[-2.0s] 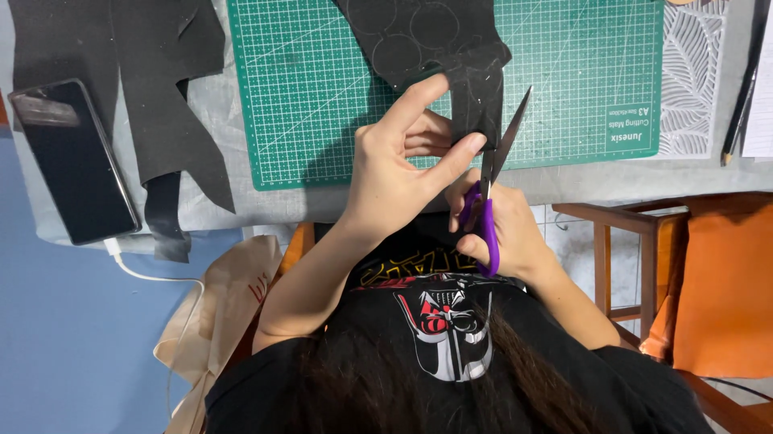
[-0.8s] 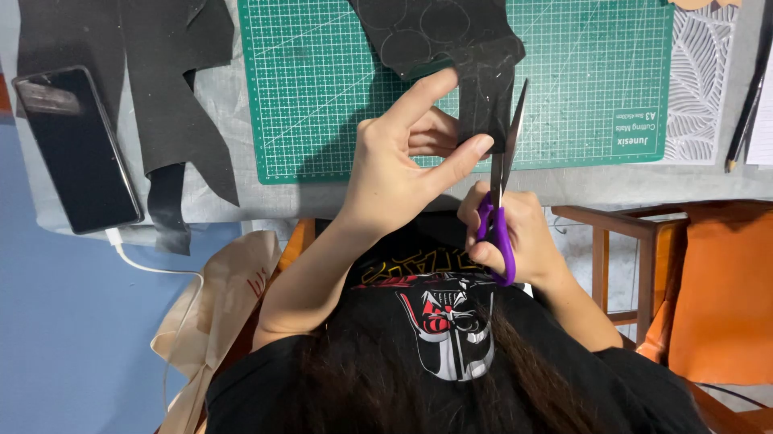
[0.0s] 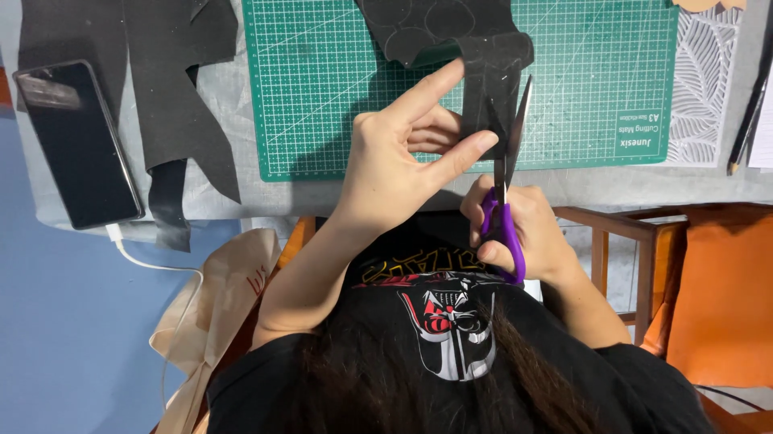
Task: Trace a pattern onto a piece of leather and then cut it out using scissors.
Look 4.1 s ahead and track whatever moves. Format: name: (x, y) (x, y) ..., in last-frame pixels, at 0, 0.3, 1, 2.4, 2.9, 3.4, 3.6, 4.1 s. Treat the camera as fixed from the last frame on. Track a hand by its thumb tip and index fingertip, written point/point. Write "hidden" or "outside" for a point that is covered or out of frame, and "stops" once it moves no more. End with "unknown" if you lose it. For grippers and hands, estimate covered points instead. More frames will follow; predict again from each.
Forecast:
black leather sheet with traced circles: (459, 33) (458, 33) (464, 29) (462, 27) (470, 18) (466, 27) (466, 18) (462, 19)
left hand: (486, 147)/(463, 67) (484, 148)/(463, 64) (484, 156)/(469, 62) (488, 147)/(482, 62) (490, 157)/(477, 61) (487, 163)/(481, 73) (494, 164)/(482, 68) (497, 167)/(482, 71)
right hand: (472, 256)/(483, 231) (474, 260)/(491, 238) (493, 267)/(503, 237) (498, 261)/(520, 237) (479, 263)/(487, 240) (483, 267)/(486, 245) (477, 264)/(483, 244) (473, 257)/(481, 240)

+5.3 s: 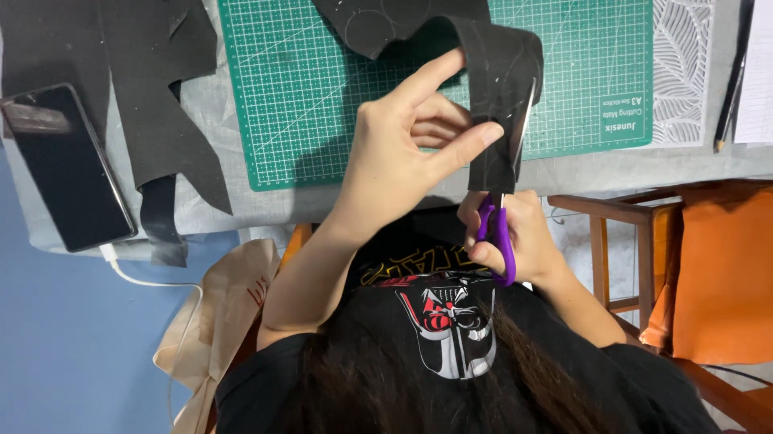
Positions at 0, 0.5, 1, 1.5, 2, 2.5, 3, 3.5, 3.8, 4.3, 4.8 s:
purple-handled scissors: (502, 187) (513, 185) (512, 185) (510, 186) (513, 184) (516, 184) (519, 183) (517, 184) (513, 179) (494, 166) (487, 167)
black leather sheet with traced circles: (429, 14) (438, 26) (437, 25) (437, 22) (432, 21) (435, 22) (434, 20) (429, 21) (422, 20) (404, 30) (401, 56)
left hand: (491, 143)/(470, 55) (501, 158)/(485, 90) (499, 156)/(479, 91) (497, 149)/(479, 84) (495, 149)/(474, 72) (495, 151)/(470, 71) (490, 153)/(472, 72) (485, 156)/(473, 71) (489, 154)/(467, 74) (443, 123)/(450, 108) (421, 119)/(423, 125)
right hand: (461, 251)/(480, 240) (475, 252)/(472, 225) (478, 251)/(478, 229) (472, 253)/(474, 231) (480, 253)/(484, 235) (487, 248)/(485, 235) (495, 255)/(501, 243) (497, 257)/(501, 242) (485, 250)/(499, 235) (460, 240)/(481, 218) (497, 244)/(486, 226)

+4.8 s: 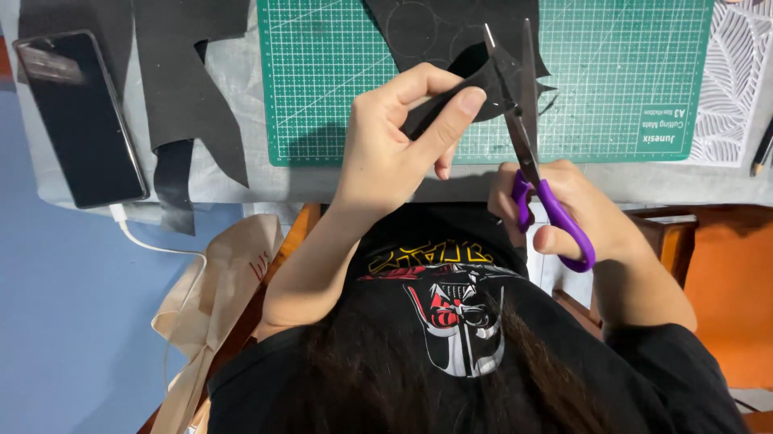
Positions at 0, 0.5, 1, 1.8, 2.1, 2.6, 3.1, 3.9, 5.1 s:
purple-handled scissors: (530, 164) (539, 227) (553, 203) (509, 168) (506, 166) (507, 168) (522, 171) (527, 163) (598, 87)
black leather sheet with traced circles: (461, 34) (456, 26) (458, 27) (454, 42) (460, 41) (465, 41) (462, 46) (461, 49) (486, 15)
left hand: (474, 104)/(472, 112) (446, 83)/(452, 75) (449, 89)/(448, 86) (462, 114)/(465, 116) (469, 119)/(470, 120) (470, 119)/(473, 119) (468, 124)/(474, 124) (468, 130)/(470, 134) (495, 141)/(490, 134)
right hand: (538, 245)/(516, 225) (604, 314)/(549, 286) (609, 272)/(576, 268) (496, 245)/(509, 223) (490, 244)/(500, 221) (487, 238)/(500, 224) (513, 250)/(532, 230) (534, 243)/(554, 220) (525, 146)/(533, 129)

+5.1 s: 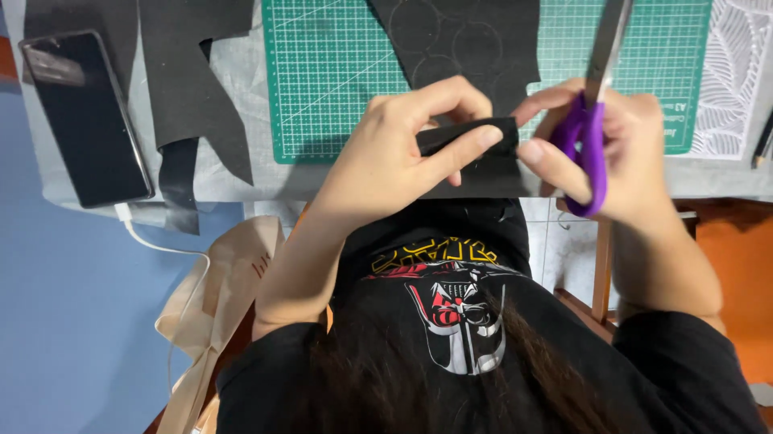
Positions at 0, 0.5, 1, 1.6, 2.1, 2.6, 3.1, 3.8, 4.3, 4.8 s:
purple-handled scissors: (595, 87) (665, 70) (669, 73) (542, 147) (540, 145) (539, 145) (541, 152) (539, 153) (545, 150) (552, 154)
black leather strip with traced outline: (471, 136) (534, 67) (539, 71) (539, 48) (552, 59) (550, 62) (552, 63) (538, 61) (545, 99) (547, 94)
left hand: (493, 140)/(488, 134) (537, 102)/(540, 75) (545, 101)/(547, 77) (544, 98)/(545, 73) (549, 110)/(546, 86) (552, 109)/(546, 88) (554, 113)/(553, 91) (558, 92)/(554, 75) (571, 112)/(559, 115) (569, 114)/(554, 111)
right hand: (524, 146)/(531, 129) (573, 103)/(612, 21) (585, 107)/(578, 82) (497, 226)/(494, 179) (492, 225)/(492, 180) (489, 224)/(498, 190) (486, 228)/(502, 199) (488, 226)/(501, 200) (500, 218)/(488, 183) (519, 236)/(507, 201)

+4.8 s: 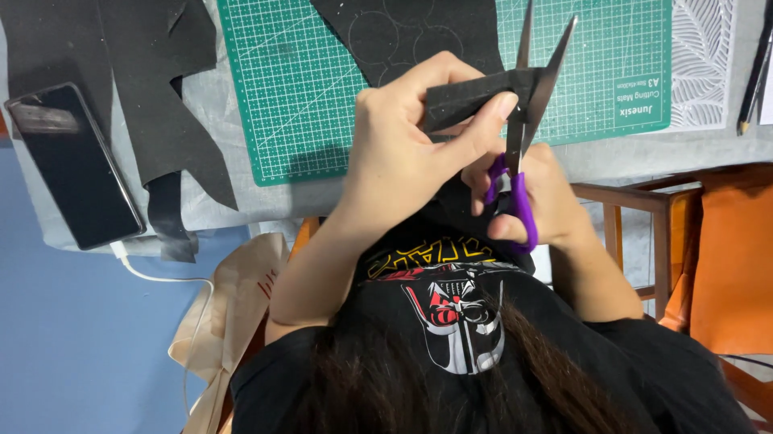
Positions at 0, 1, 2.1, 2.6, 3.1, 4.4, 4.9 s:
purple-handled scissors: (516, 148) (513, 149) (515, 145) (520, 142) (519, 142) (570, 116) (592, 111)
black leather strip with traced outline: (481, 96) (480, 100) (486, 107) (491, 110) (494, 112) (495, 116) (502, 111)
left hand: (505, 113)/(490, 112) (510, 117)/(497, 114) (516, 118)/(504, 120) (520, 120)/(517, 108) (522, 121)/(518, 104) (494, 141)/(485, 127) (491, 131)/(487, 120)
right hand: (489, 235)/(483, 199) (484, 244)/(485, 198) (470, 228)/(473, 189) (474, 223)/(472, 189) (475, 223)/(465, 174) (504, 147)/(512, 141) (521, 133)/(525, 130)

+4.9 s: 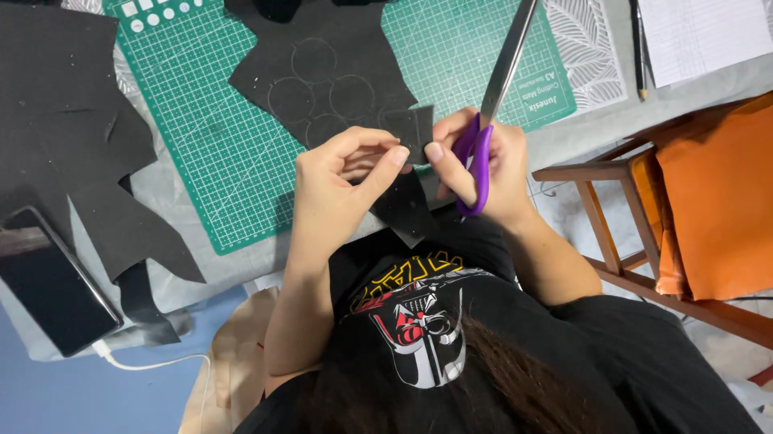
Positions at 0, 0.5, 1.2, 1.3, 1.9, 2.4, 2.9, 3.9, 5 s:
purple-handled scissors: (487, 113) (482, 97) (416, 163) (415, 158) (414, 153) (419, 157) (418, 153) (429, 159) (438, 159)
black leather strip with traced outline: (408, 133) (404, 115) (391, 75) (391, 77) (390, 80) (383, 78) (387, 76) (388, 79) (394, 83)
left hand: (400, 153)/(398, 144) (396, 139)/(395, 134) (380, 122)/(372, 108) (380, 126)/(373, 113) (379, 128)/(371, 116) (375, 129)/(369, 115) (373, 131)/(370, 123) (371, 137)/(367, 132) (379, 144)/(376, 136)
right hand: (432, 148)/(436, 144) (436, 132)/(436, 132) (389, 237)/(396, 201) (386, 234)/(395, 199) (384, 230)/(399, 198) (388, 234)/(408, 205) (397, 240)/(411, 200) (416, 249)/(435, 214) (422, 247)/(446, 211)

